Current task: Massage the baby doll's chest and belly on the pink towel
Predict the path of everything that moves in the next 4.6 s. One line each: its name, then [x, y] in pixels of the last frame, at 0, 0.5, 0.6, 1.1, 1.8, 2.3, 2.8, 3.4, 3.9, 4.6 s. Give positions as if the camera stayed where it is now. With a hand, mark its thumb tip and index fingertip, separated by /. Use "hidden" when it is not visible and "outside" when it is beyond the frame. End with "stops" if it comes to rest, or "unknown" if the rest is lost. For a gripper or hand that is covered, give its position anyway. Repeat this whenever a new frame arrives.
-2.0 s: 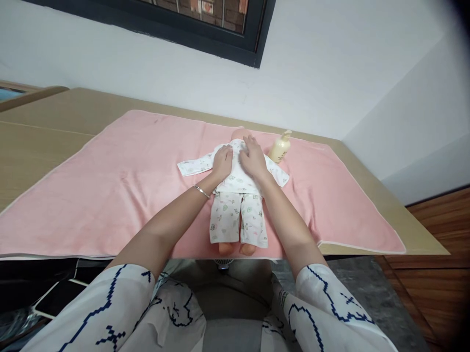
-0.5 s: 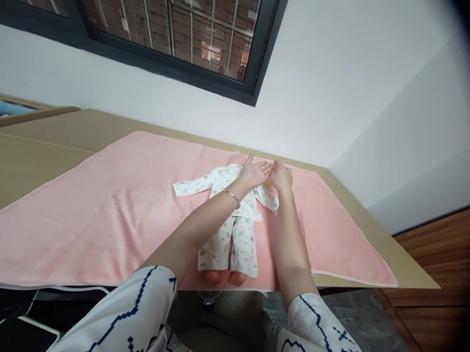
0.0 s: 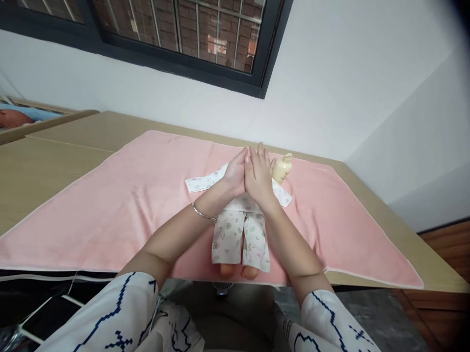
right hand: [246, 159]/[245, 146] [249, 161]/[239, 149] [254, 160]/[243, 149] [251, 168]/[239, 152] [238, 172]/[231, 152] [257, 163]/[261, 140] [239, 166]/[239, 149] [244, 173]/[244, 166] [244, 173]/[247, 166] [247, 173]/[254, 167]

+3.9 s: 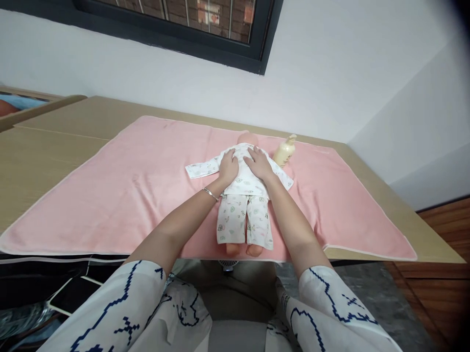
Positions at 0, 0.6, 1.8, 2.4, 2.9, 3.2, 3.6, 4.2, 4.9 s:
left hand: [233, 157]/[236, 148] [234, 158]/[237, 149] [243, 157]/[244, 159] [242, 158]/[242, 160] [242, 158]/[242, 156] [242, 158]/[243, 151] [242, 160]/[245, 156] [242, 157]/[243, 155] [243, 157]/[239, 149]

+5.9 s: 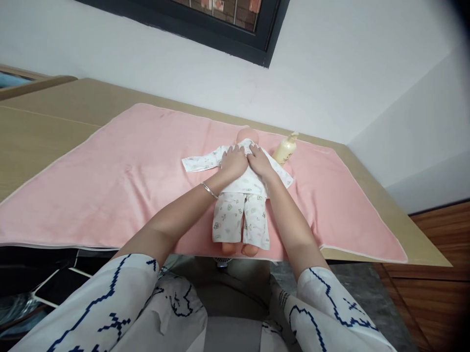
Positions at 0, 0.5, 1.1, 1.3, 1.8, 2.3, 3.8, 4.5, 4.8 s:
left hand: [243, 155]/[243, 148] [241, 151]/[242, 142] [243, 152]/[243, 144] [242, 152]/[243, 145] [243, 157]/[244, 157] [242, 151]/[244, 147] [243, 154]/[245, 151] [244, 153]/[241, 145] [244, 154]/[240, 145]

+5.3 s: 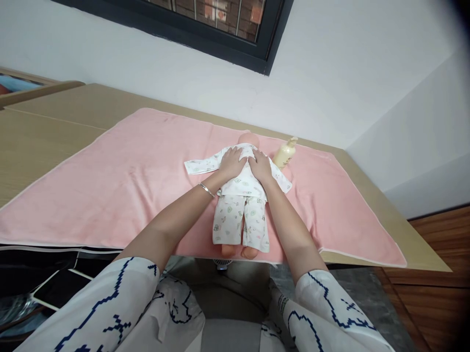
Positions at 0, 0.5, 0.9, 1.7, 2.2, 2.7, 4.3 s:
left hand: [244, 157]/[241, 149] [239, 153]/[242, 150] [239, 153]/[242, 151] [260, 143]/[270, 143] [265, 134]/[280, 139] [249, 134]/[268, 134] [279, 167]/[288, 118]
right hand: [250, 157]/[250, 150] [250, 155]/[246, 143] [251, 154]/[250, 144] [283, 152]/[290, 134] [273, 151]/[268, 143] [248, 144]/[250, 134] unknown

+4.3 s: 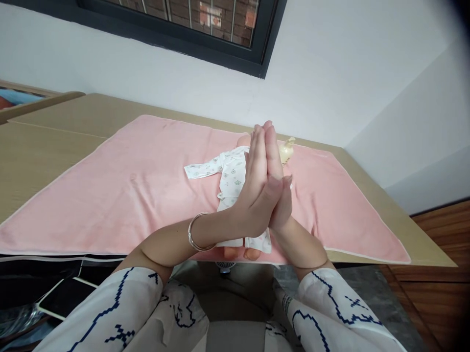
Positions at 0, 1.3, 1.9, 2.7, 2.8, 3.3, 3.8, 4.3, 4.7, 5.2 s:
left hand: [277, 170]/[284, 122] [242, 138]/[249, 136] [236, 150]/[243, 152] [239, 154]/[242, 150] [240, 156]/[243, 152] [246, 159]/[246, 155] [243, 159]/[241, 152] [243, 158]/[242, 154] [242, 157]/[245, 155] [247, 164]/[249, 156]

